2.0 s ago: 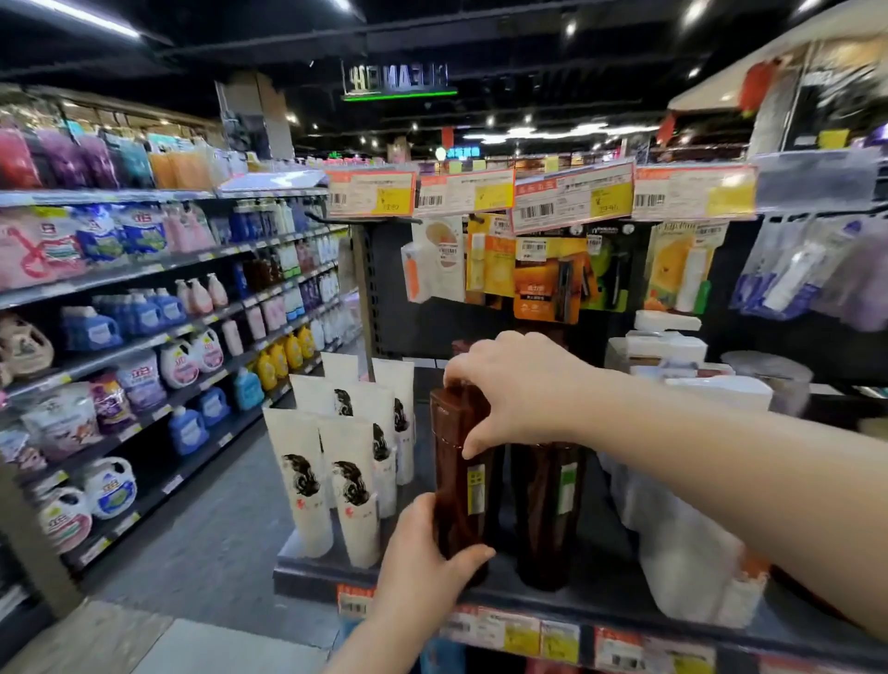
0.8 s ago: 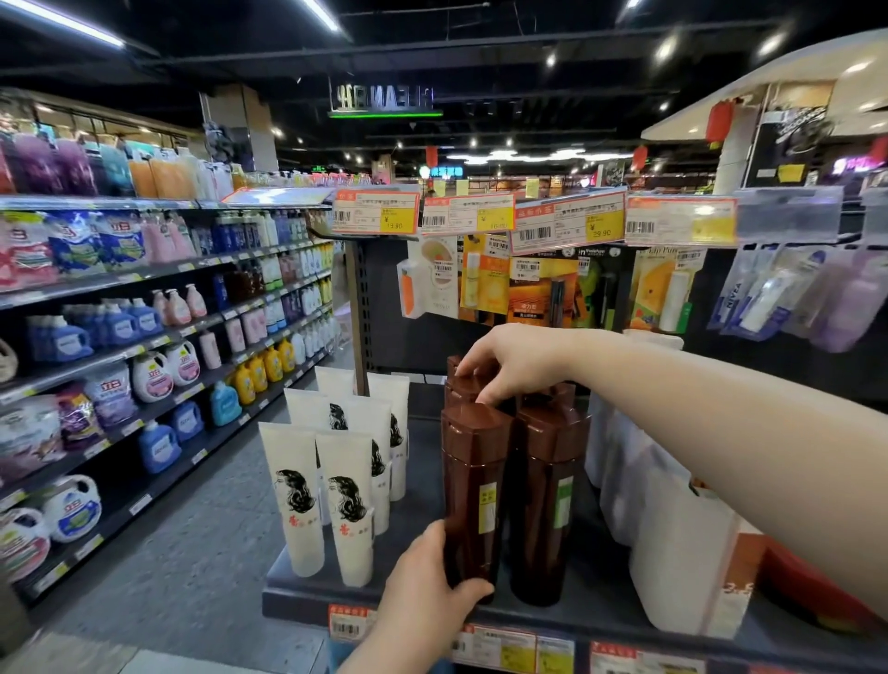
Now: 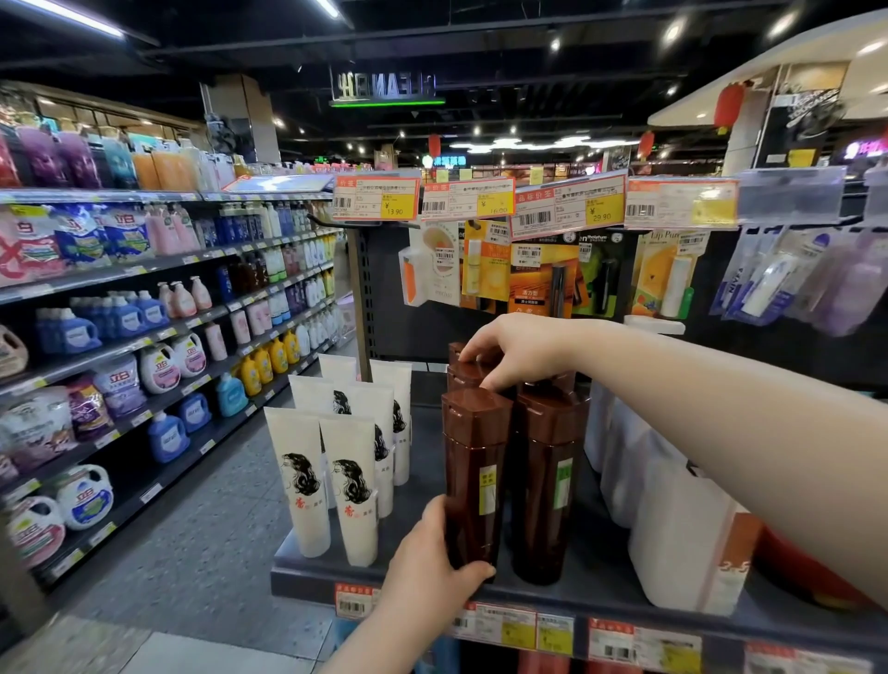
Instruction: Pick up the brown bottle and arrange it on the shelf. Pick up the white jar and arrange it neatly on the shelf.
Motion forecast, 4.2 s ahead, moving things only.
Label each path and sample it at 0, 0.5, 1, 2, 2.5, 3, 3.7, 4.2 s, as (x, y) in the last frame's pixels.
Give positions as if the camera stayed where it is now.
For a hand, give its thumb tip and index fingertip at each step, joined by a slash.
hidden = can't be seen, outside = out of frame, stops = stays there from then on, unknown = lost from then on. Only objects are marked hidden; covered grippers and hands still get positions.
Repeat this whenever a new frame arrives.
left hand: (495, 558)/(469, 500) (479, 533)/(450, 475) (618, 647)/(616, 630) unknown
right hand: (475, 383)/(453, 352) (480, 357)/(472, 334) (691, 542)/(675, 509) unknown

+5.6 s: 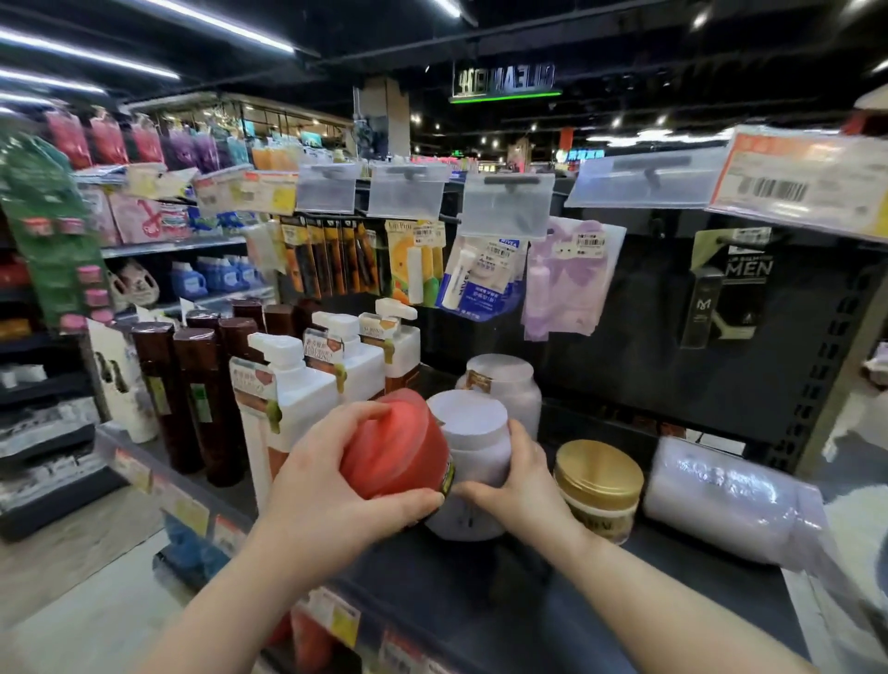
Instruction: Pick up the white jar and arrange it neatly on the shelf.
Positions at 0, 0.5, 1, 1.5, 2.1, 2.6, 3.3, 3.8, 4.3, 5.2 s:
large white jar: (468, 464) (456, 432) (458, 445) stops
large white jar: (731, 503) (731, 503) (731, 503) (731, 503) (726, 498) (730, 504) (714, 504) (723, 515) (713, 515) (390, 520)
red VS jar: (397, 450) (432, 494) (614, 601) (606, 616) stops
left hand: (443, 512)/(405, 408) (472, 564)/(443, 444) outside/(628, 549) (742, 558)/(687, 472) (715, 562)/(723, 443) (741, 544)/(714, 497) (671, 496)/(675, 465) (637, 447)/(674, 418) (707, 520)/(696, 442) (374, 529)/(357, 437)
right hand: (444, 487)/(491, 411) (446, 468)/(488, 420) (686, 488)/(680, 479) (774, 494)/(793, 500) (768, 481)/(754, 488) (780, 472)/(792, 442) (768, 518)/(782, 465) (748, 551)/(753, 446) (702, 541)/(735, 471) (372, 543)/(415, 457)

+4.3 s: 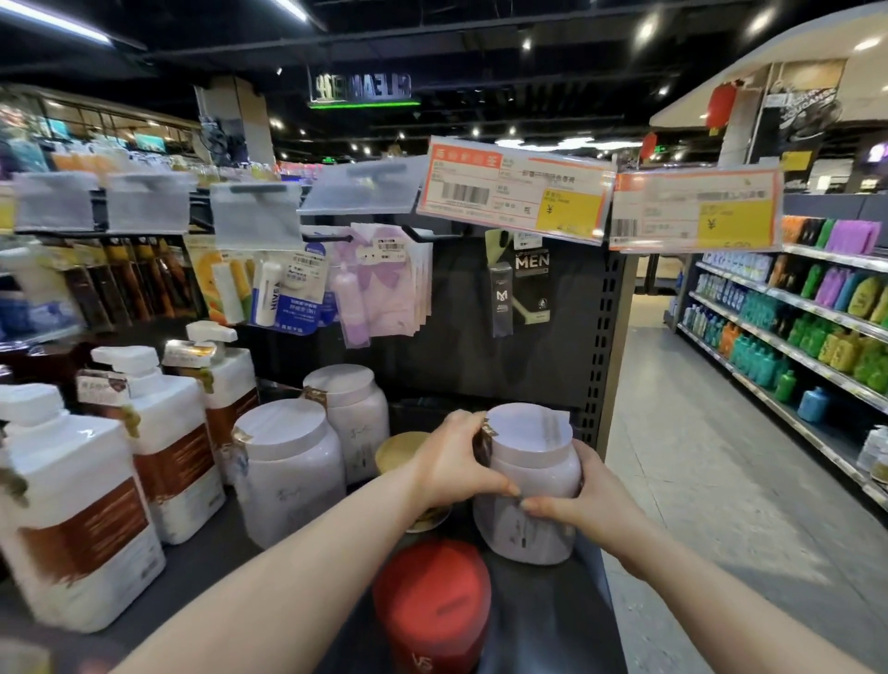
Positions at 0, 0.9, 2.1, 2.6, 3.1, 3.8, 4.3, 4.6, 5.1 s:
large white jar: (527, 482) (179, 577) (206, 555) (202, 555) (210, 554) (210, 550) (216, 547) (209, 548) (209, 548)
left hand: (519, 489)/(511, 419) (146, 596)/(133, 491) (197, 603)/(144, 506) (219, 607)/(133, 495) (230, 599)/(129, 499) (237, 595)/(138, 496) (247, 586)/(124, 499) (250, 583)/(74, 509) (415, 582)/(422, 519)
right hand: (519, 509)/(546, 439) (150, 611)/(218, 496) (191, 616)/(248, 495) (291, 486)/(287, 433) (265, 472)/(289, 400) (272, 469)/(290, 398) (276, 472)/(290, 398) (300, 463)/(318, 374) (392, 670)/(396, 536)

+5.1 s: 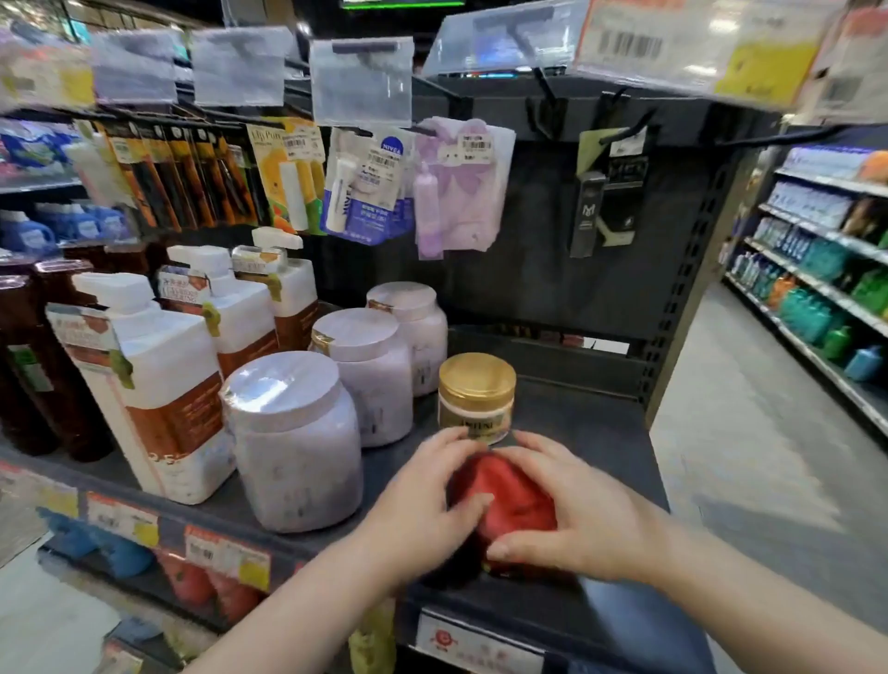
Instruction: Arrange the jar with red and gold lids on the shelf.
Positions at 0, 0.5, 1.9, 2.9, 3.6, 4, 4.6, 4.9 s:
red VS jar: (502, 506) (485, 512) (484, 527) (469, 519) (478, 527) (472, 521) stops
gold-lidded Pantene jar: (476, 397) (476, 397) (621, 554) (618, 577) (618, 578) (600, 572) stops
left hand: (491, 486)/(496, 431) (476, 491)/(478, 459) (534, 593)/(498, 466) (458, 572)/(486, 473) (473, 588)/(486, 475) (320, 391)/(273, 327) (326, 416)/(293, 356) (331, 418)/(298, 353)
right hand: (481, 557)/(473, 444) (480, 575)/(481, 455) (597, 582)/(588, 460) (590, 594)/(601, 477) (595, 591)/(604, 477) (533, 576)/(556, 465) (395, 389)/(406, 348) (346, 350)/(371, 294)

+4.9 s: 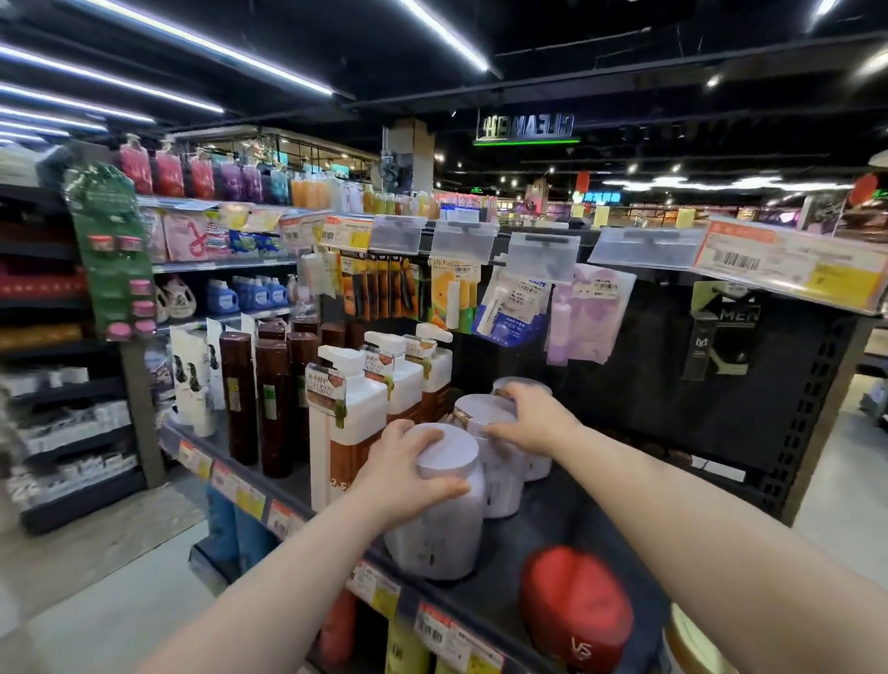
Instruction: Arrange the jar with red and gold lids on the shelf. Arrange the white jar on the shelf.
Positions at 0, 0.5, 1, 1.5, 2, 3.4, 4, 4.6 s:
large white jar: (491, 453) (492, 455) (495, 434) stops
large white jar: (524, 424) (524, 424) (528, 425) (524, 425) (523, 424) (527, 396) stops
left hand: (469, 478)/(446, 423) (466, 478)/(443, 426) (466, 482)/(443, 428) (464, 480)/(443, 425) (467, 482)/(443, 427) outside/(266, 640) outside/(108, 605) (135, 466)/(167, 423)
right hand: (479, 427)/(500, 385) (460, 426)/(488, 395) (502, 387)/(517, 385) (509, 403)/(520, 391) (518, 412)/(521, 380) outside outside (172, 481)/(220, 453)

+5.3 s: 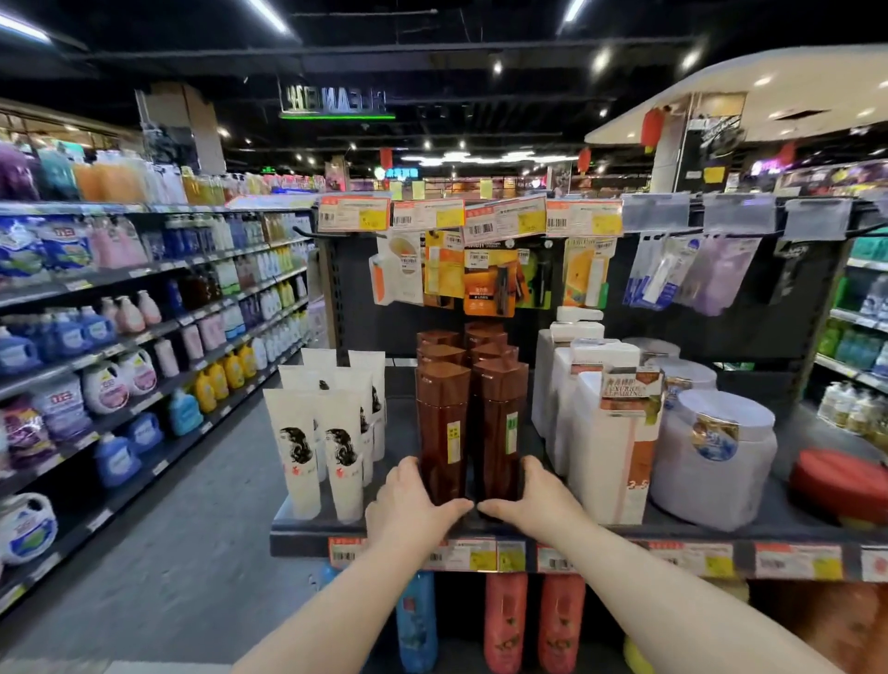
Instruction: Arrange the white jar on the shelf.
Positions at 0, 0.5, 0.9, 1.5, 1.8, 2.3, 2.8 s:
left hand: (471, 494)/(422, 461) (463, 489)/(427, 467) (459, 498)/(429, 470) (455, 509)/(424, 461) (465, 500)/(425, 459) (456, 490)/(426, 462) (456, 496)/(428, 467)
right hand: (476, 503)/(511, 471) (482, 496)/(512, 458) (483, 498)/(511, 460) (547, 486)/(557, 472) (602, 487)/(647, 455) (591, 500)/(639, 452) (591, 503)/(633, 455)

